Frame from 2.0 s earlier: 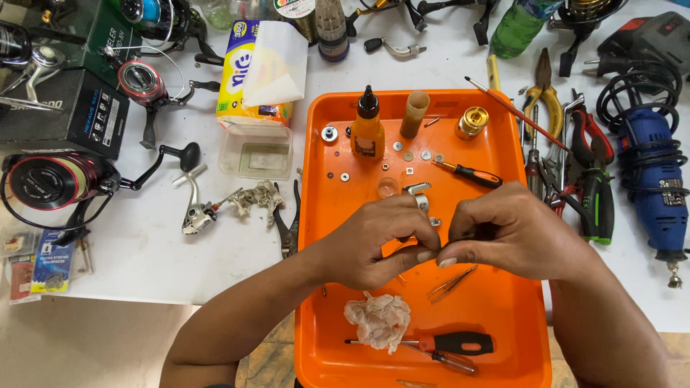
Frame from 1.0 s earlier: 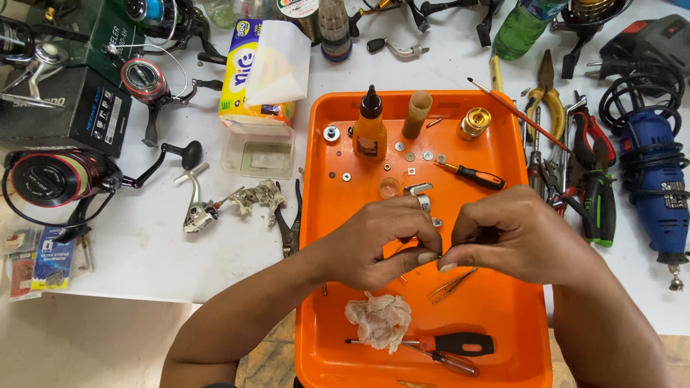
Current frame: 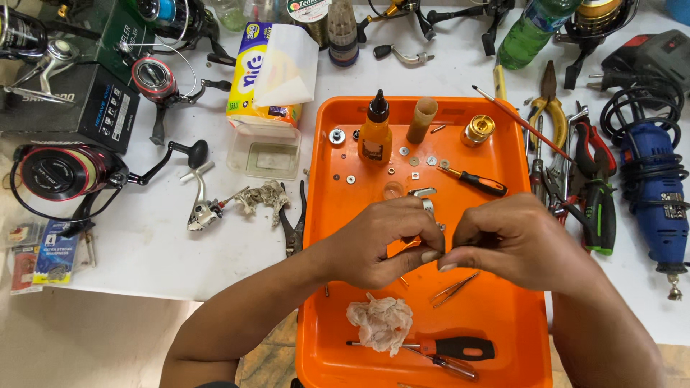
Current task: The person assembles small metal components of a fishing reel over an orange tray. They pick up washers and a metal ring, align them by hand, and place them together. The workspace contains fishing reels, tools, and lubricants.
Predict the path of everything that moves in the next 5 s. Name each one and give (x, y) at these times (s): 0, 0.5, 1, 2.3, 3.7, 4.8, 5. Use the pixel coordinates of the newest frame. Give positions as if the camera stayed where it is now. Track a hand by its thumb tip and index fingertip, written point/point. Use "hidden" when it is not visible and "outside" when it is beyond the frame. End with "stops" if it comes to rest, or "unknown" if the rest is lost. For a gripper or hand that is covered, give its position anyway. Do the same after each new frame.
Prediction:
small folded piece of dark sandpaper: (444, 255) (444, 259) (442, 258) (475, 239) (441, 254) (465, 237) (447, 260)
left hand: (436, 253)/(435, 256) (435, 255)/(435, 259) (435, 255)/(436, 257) (427, 241)/(426, 246) (437, 251)/(436, 256) (432, 245)/(432, 248) (434, 245)/(435, 250)
right hand: (442, 268)/(466, 257) (442, 271)/(463, 261) (438, 271)/(458, 262) (484, 242)/(490, 242) (440, 266)/(463, 262) (463, 243)/(482, 245) (447, 276)/(463, 265)

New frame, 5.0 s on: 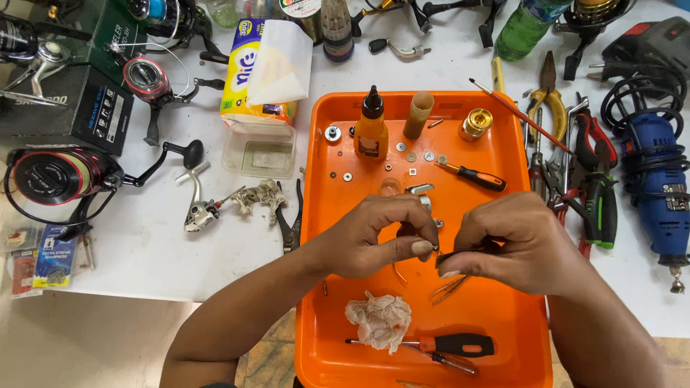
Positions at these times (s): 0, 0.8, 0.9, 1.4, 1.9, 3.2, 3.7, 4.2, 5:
small folded piece of dark sandpaper: (443, 259) (449, 253) (437, 255) (437, 257) (436, 257) (442, 253) (445, 241) (436, 256) (441, 250)
right hand: (443, 275)/(460, 264) (452, 267)/(478, 257) (437, 263)/(455, 259) (436, 268)/(459, 264) (437, 269)/(461, 262) (441, 267)/(462, 256) (446, 252)/(462, 247) (438, 270)/(455, 260) (443, 262)/(463, 256)

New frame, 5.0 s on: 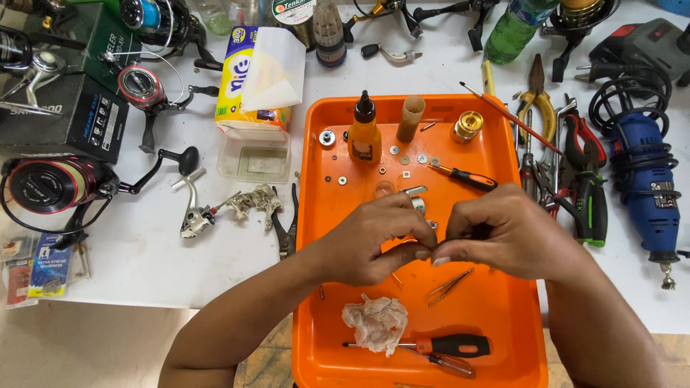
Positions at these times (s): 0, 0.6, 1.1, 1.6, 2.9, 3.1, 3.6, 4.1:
small folded piece of dark sandpaper: (433, 251) (429, 256) (427, 254) (429, 249) (434, 238) (433, 242) (454, 232) (424, 252)
left hand: (429, 251)/(430, 253) (430, 251)/(431, 253) (429, 247)/(428, 249) (426, 243)/(425, 247) (431, 242)/(427, 245) (429, 241)/(425, 244) (426, 237)/(421, 241) (428, 243)/(424, 249)
right hand: (436, 263)/(455, 257) (428, 268)/(454, 261) (425, 266)/(454, 258) (428, 262)/(450, 253) (430, 245)/(454, 243) (427, 248)/(452, 248) (455, 244)/(471, 237) (418, 258)/(443, 254)

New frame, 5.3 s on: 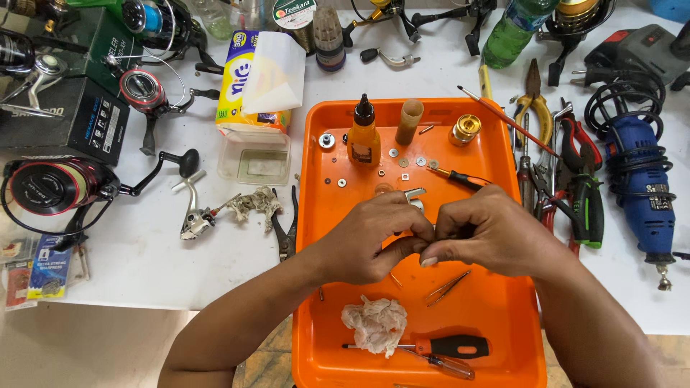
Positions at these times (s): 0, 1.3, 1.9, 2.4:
small folded piece of dark sandpaper: (426, 249) (427, 243) (429, 239) (444, 239)
right hand: (422, 257)/(445, 251) (422, 250)/(446, 248) (426, 250)/(448, 248) (443, 249)/(468, 245)

